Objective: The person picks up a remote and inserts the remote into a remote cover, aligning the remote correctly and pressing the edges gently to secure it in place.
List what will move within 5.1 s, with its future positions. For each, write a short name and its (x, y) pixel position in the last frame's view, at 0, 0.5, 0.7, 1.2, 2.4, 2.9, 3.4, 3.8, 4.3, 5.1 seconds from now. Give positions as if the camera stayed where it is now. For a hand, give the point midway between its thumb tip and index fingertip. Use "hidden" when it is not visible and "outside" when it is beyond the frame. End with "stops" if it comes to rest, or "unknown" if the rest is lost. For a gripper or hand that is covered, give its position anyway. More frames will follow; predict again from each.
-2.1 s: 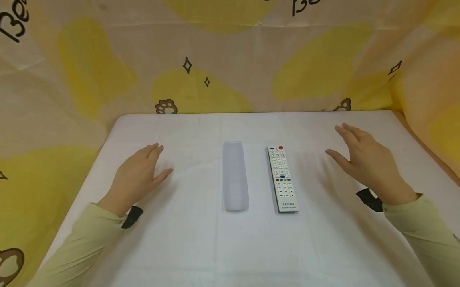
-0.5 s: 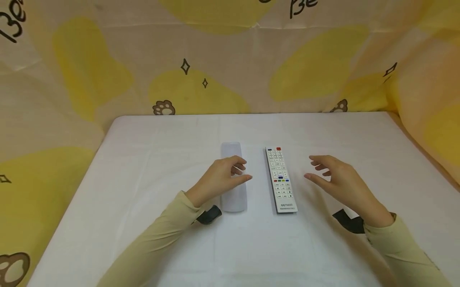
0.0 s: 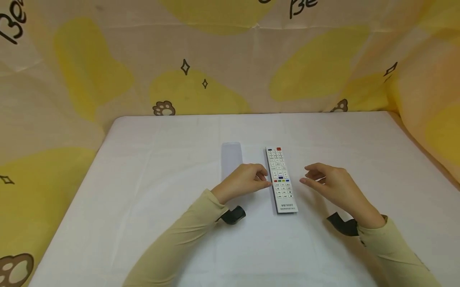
white and purple remote control: (281, 179) (281, 179) (281, 179) (283, 178) (286, 170) (288, 166) stops
left hand: (267, 182) (270, 184) (270, 182) (272, 182) (277, 178) (278, 175) (279, 174) stops
right hand: (301, 176) (295, 185) (293, 187) (289, 190) (293, 183) (294, 180) (295, 179) (297, 178) (297, 173) (298, 170)

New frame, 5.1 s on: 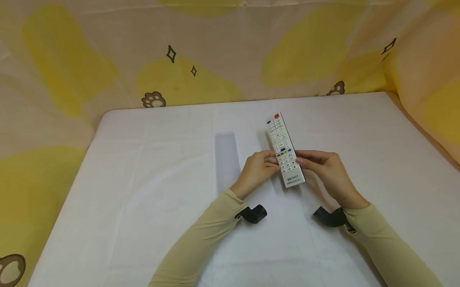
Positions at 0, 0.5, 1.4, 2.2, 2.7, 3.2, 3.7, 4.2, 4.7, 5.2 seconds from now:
white and purple remote control: (285, 150) (285, 150) (284, 151) (287, 149) (285, 150) (285, 150) (283, 151) (281, 153) (279, 155) (278, 159)
left hand: (277, 161) (279, 161) (282, 160) (287, 160) (284, 163) (281, 162) (279, 161) (275, 159) (273, 161) (273, 166)
right hand: (293, 156) (292, 156) (286, 163) (285, 163) (286, 163) (287, 163) (287, 163) (287, 164) stops

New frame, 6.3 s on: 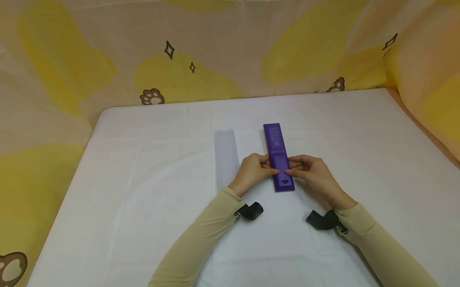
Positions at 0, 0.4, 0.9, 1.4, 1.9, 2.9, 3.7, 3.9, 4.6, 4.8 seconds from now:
translucent silicone remote cover: (226, 161) (226, 161) (226, 161) (226, 161) (226, 161) (226, 161) (228, 166) (229, 166) (231, 168) (230, 170)
left hand: (273, 164) (273, 166) (273, 166) (270, 162) (263, 159) (214, 162) (215, 171) (216, 172) (225, 170) (226, 169)
right hand: (285, 166) (285, 167) (285, 166) (287, 165) (283, 163) (243, 167) (239, 174) (239, 174) (234, 173) (232, 177)

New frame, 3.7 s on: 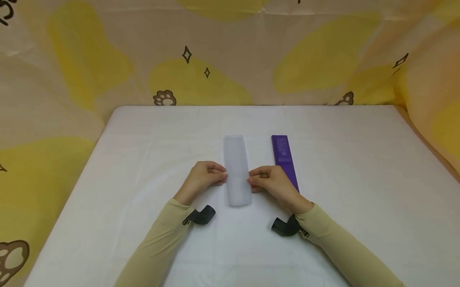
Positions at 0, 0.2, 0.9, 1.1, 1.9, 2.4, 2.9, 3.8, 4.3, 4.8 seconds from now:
left hand: (224, 175) (225, 176) (234, 173) (236, 173) (229, 166) (224, 164) (221, 159) (226, 165) (228, 165) (229, 163)
right hand: (247, 179) (247, 178) (243, 178) (241, 181) (232, 187) (241, 178) (247, 173) stops

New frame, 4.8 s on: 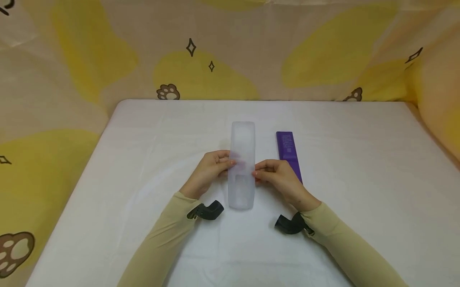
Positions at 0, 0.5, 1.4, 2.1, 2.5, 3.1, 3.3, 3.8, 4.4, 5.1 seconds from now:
left hand: (234, 160) (233, 156) (227, 164) (225, 163) (224, 162) (236, 161) (245, 163) (275, 173) (280, 176) (281, 176)
right hand: (251, 173) (252, 166) (251, 167) (251, 165) (259, 161) (293, 160) (298, 161) (299, 162) (299, 165) (294, 169)

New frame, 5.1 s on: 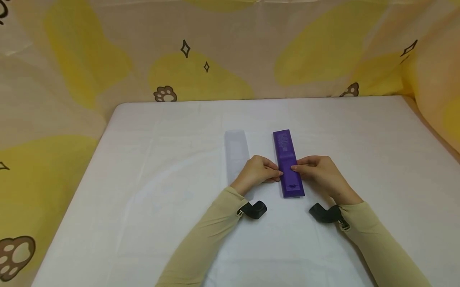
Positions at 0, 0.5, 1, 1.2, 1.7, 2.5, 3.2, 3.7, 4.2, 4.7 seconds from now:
white and purple remote control: (287, 162) (284, 160) (279, 160) (274, 160) (260, 161) (259, 160) stops
translucent silicone remote cover: (236, 161) (236, 161) (236, 161) (236, 161) (236, 161) (236, 161) (231, 166) (232, 167) (235, 163) (228, 153)
left hand: (279, 174) (278, 171) (274, 170) (270, 170) (257, 169) (226, 157) (221, 159) (234, 162) (237, 157) (231, 148)
right hand: (291, 167) (289, 167) (282, 166) (277, 166) (263, 165) (259, 166) (259, 167) stops

